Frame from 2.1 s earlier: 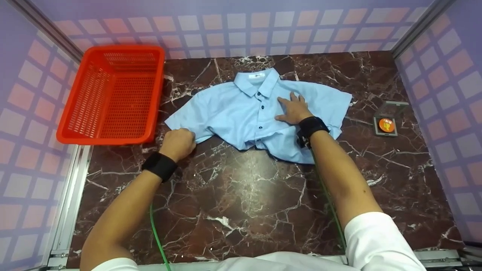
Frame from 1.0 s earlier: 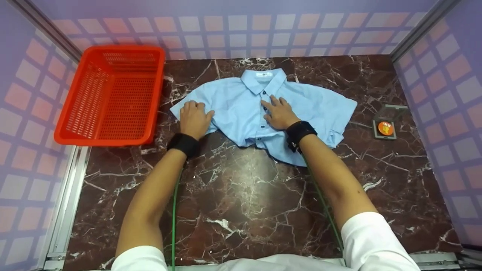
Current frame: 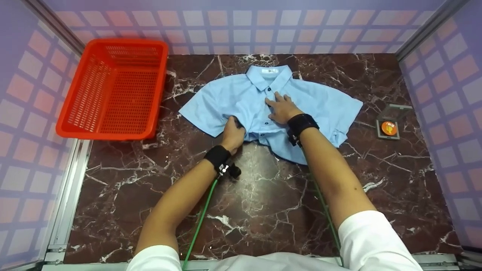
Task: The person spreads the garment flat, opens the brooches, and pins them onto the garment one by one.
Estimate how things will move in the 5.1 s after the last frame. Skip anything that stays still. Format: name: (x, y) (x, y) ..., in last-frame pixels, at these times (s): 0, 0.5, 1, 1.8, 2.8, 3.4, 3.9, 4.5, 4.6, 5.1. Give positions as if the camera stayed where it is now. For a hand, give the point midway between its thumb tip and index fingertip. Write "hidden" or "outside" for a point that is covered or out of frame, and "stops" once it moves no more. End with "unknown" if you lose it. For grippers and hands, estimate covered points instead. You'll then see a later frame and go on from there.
left hand: (238, 121) (249, 122) (249, 130) (237, 145) (252, 133) (243, 146) (235, 155) (227, 150) stops

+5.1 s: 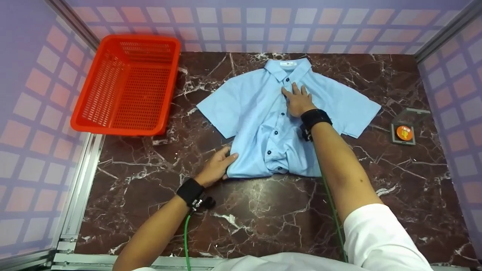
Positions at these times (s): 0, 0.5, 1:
left hand: (237, 150) (224, 119) unknown
right hand: (282, 91) (292, 90) unknown

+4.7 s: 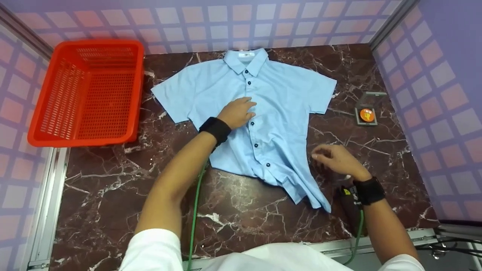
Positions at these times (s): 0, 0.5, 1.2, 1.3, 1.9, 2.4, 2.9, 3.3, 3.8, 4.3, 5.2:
light blue short-sleeved shirt: (253, 126) (252, 127) (253, 128) (253, 128) (252, 133) (252, 133) (253, 133) (252, 134) (251, 136) stops
left hand: (253, 108) (249, 166) (250, 165) (248, 167) (237, 169) (228, 175) (236, 172) (229, 173) (219, 178) (231, 189) (209, 222)
right hand: (308, 153) (285, 120) (272, 105) stops

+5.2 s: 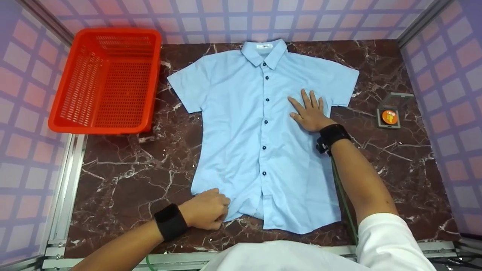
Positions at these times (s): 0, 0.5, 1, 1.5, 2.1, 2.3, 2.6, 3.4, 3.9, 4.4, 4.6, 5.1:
round orange brooch with white back: (389, 117) (389, 117) (389, 117) (389, 117) (389, 117) (389, 117) (389, 117) (389, 117) (389, 117) (387, 116) (386, 116) (375, 112)
left hand: (218, 217) (213, 202) (212, 194) (213, 193) (245, 196) (248, 200) (242, 170) (205, 98) stops

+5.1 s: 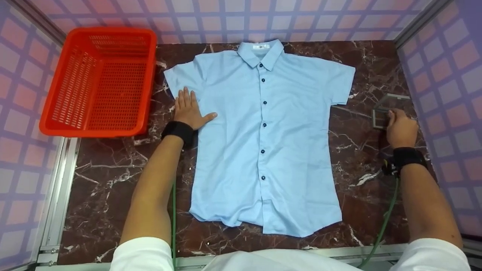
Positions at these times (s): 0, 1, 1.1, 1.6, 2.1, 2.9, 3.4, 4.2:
round orange brooch with white back: (372, 114) (349, 106) (347, 104) (336, 96) (322, 91) (314, 87) (306, 86) hidden
right hand: (388, 109) (347, 102) (345, 100) (332, 92) (318, 87) (309, 85) (301, 83) unknown

